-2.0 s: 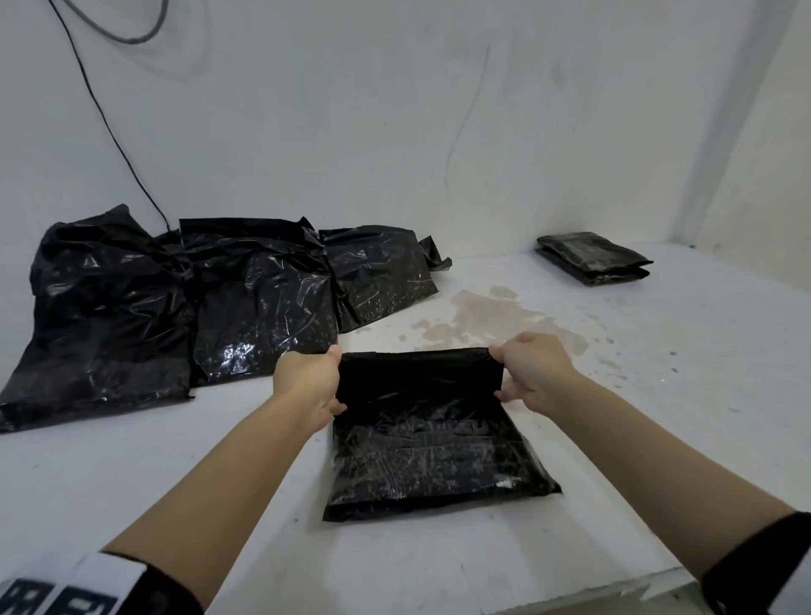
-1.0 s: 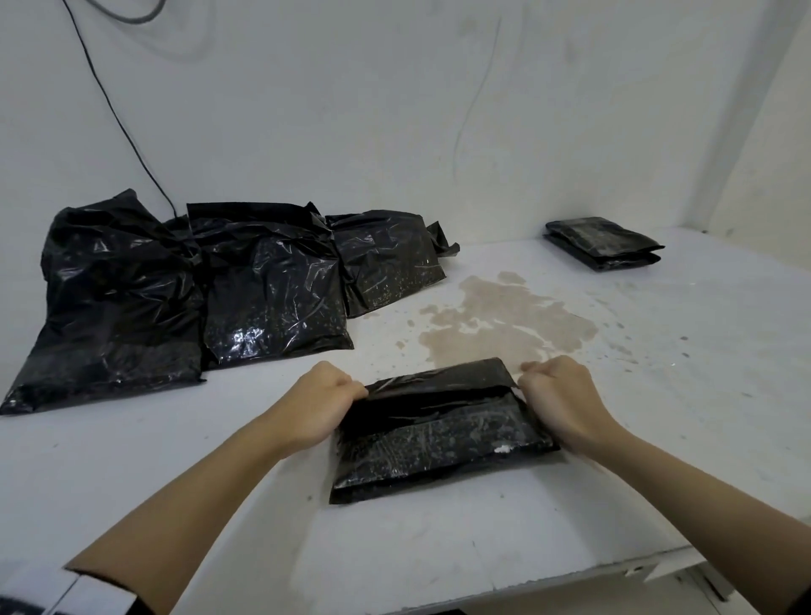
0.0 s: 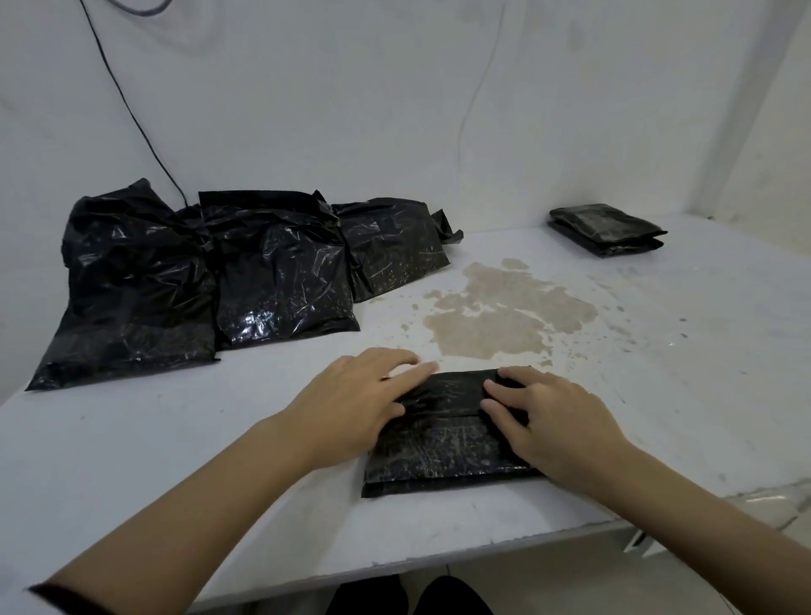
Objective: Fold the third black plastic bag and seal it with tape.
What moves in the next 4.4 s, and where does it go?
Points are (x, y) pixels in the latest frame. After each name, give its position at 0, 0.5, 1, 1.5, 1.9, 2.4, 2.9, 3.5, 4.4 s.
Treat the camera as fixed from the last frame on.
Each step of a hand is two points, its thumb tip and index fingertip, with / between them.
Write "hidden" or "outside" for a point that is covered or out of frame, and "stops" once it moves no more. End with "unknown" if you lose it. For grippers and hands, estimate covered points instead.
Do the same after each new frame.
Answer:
black plastic bag: (446, 431) (500, 440) (495, 440) (502, 448) (494, 454) (505, 449) (507, 443) (535, 448) (535, 448)
left hand: (405, 409)/(430, 368) (505, 421)/(478, 415) (513, 435)/(419, 380) (448, 409)/(476, 347) (449, 429)/(538, 404) (453, 406)/(479, 376) (573, 464)/(542, 387) (575, 488)/(559, 403) (576, 492)/(558, 404)
right hand: (481, 392)/(472, 373) (540, 409)/(532, 402) (538, 413)/(539, 363) (548, 404)/(555, 364) (539, 413)/(535, 371) (529, 445)/(549, 372) (548, 431)/(551, 375) (660, 520)/(675, 530) outside

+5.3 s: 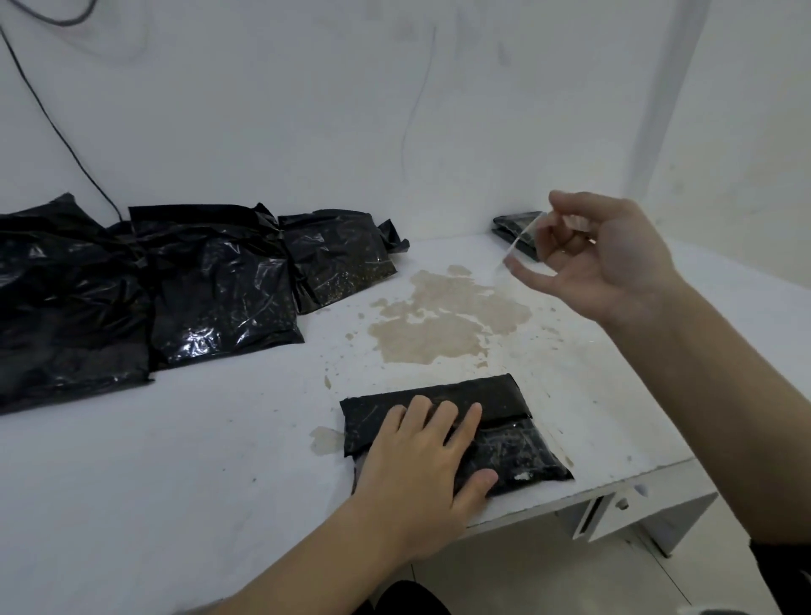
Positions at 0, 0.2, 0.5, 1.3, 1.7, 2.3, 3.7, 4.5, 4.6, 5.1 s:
clear tape strip: (503, 269) (449, 283) (386, 307) (396, 311) (416, 317) (416, 320) (435, 411) (436, 426) stops
left hand: (496, 470)/(479, 423) (461, 413)/(436, 353) (339, 378)/(379, 381) (363, 383)/(378, 393) (374, 377)/(385, 390) (374, 392)/(382, 396) (341, 403)/(357, 415) (347, 428)/(331, 466) (354, 424)/(342, 454) (356, 416)/(355, 414)
right hand: (543, 201)/(578, 213) (495, 202)/(518, 206) (435, 192)/(457, 197) (439, 206)/(458, 207) (457, 206)/(476, 210) (464, 222)/(481, 222) (517, 392)/(532, 416) (507, 398)/(532, 417) (509, 397)/(540, 389) (513, 394)/(523, 413)

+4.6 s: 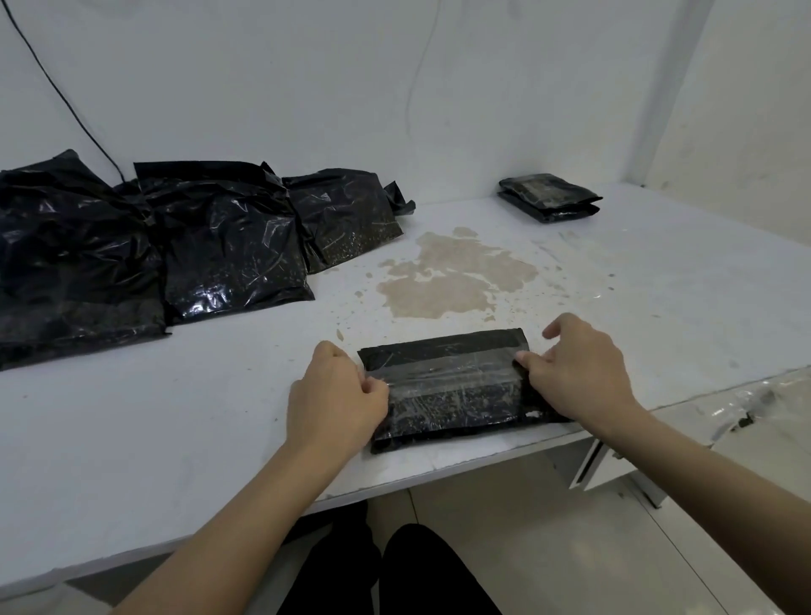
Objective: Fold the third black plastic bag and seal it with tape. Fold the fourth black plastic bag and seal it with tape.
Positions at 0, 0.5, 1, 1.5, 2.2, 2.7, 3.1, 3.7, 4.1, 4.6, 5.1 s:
black plastic bag: (459, 389) (458, 389) (468, 387) (468, 385) (467, 382) hidden hidden hidden (556, 174) stops
black plastic bag: (343, 217) (343, 217) (343, 217) (343, 217) (343, 217) (343, 217) (343, 217) (343, 217) (343, 217) (358, 229) (380, 247)
left hand: (369, 370)/(358, 397) (370, 363)/(370, 362) (412, 364)/(376, 359) (394, 376)/(401, 355) (468, 383)/(393, 354) unknown
right hand: (517, 346)/(547, 339) (522, 342)/(530, 362) (512, 342)/(549, 372) (476, 346)/(537, 369) (502, 333)/(527, 373) unknown

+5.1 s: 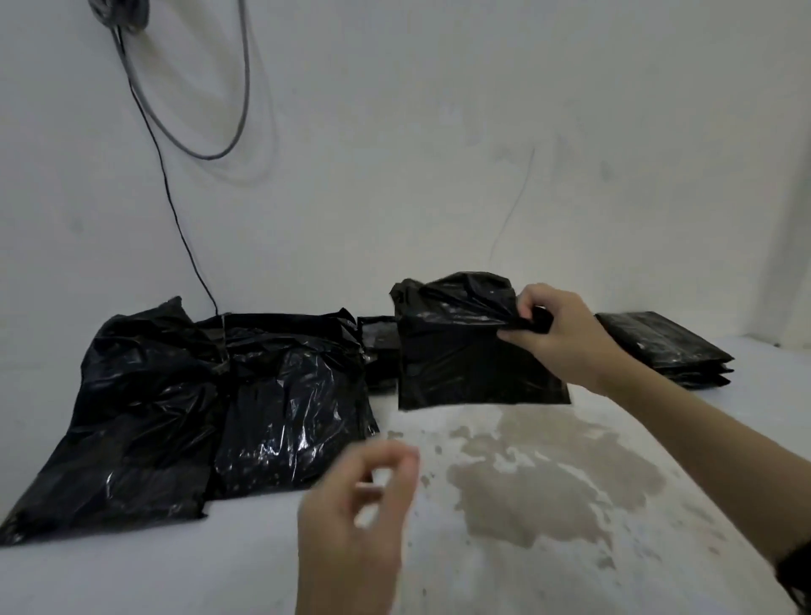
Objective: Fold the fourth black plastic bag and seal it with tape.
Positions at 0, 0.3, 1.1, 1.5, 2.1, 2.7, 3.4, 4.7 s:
black plastic bag: (462, 459) (492, 512) outside outside outside (426, 598) (425, 552) outside

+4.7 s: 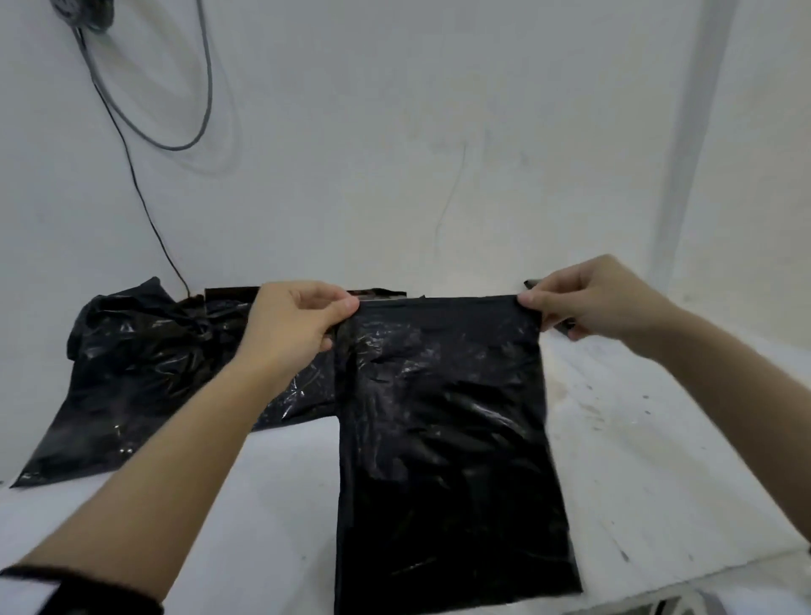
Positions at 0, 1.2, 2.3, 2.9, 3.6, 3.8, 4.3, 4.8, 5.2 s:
black plastic bag: (451, 457) (439, 466) (443, 470) (439, 476) (442, 477) (442, 478) (443, 478) (445, 506) (449, 523)
left hand: (358, 297)/(358, 298) (359, 378)/(360, 383) (363, 420)/(372, 415) (364, 418)/(372, 418) (362, 378)/(364, 389) (358, 379)/(366, 390) (355, 389)/(360, 396) (358, 425)/(386, 424) (395, 487)/(411, 515)
right hand: (516, 298)/(523, 313) (471, 369)/(481, 375) (474, 382)/(471, 383) (487, 391)/(478, 396) (485, 376)/(481, 385) (489, 378)/(484, 384) (498, 380)/(493, 380) (509, 418)/(497, 420) (494, 493)/(483, 503)

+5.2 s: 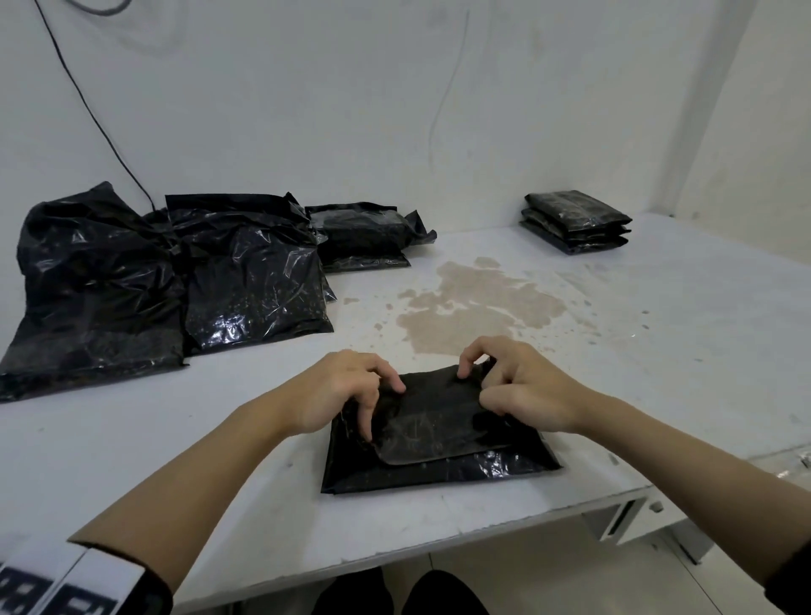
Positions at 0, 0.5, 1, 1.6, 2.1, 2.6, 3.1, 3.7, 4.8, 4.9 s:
black plastic bag: (438, 431) (435, 431) (428, 429) (441, 424) (463, 419) (465, 420) (468, 420) (460, 420) (472, 415) (472, 414)
left hand: (382, 397)/(398, 423) (392, 460)/(407, 399) (371, 468)/(377, 374) (429, 418)/(433, 365) (470, 422)/(456, 370) (463, 428)/(458, 372) (457, 442)/(471, 388) (457, 451)/(389, 356) (453, 442)/(496, 421) (457, 441)/(502, 421)
right hand: (486, 402)/(474, 412) (474, 427)/(474, 402) (493, 426)/(469, 371) (454, 391)/(456, 346) (480, 406)/(473, 357) (486, 402)/(474, 357) (490, 410)/(497, 356) (489, 408)/(525, 350) (509, 435)/(490, 385) (508, 436)/(489, 385)

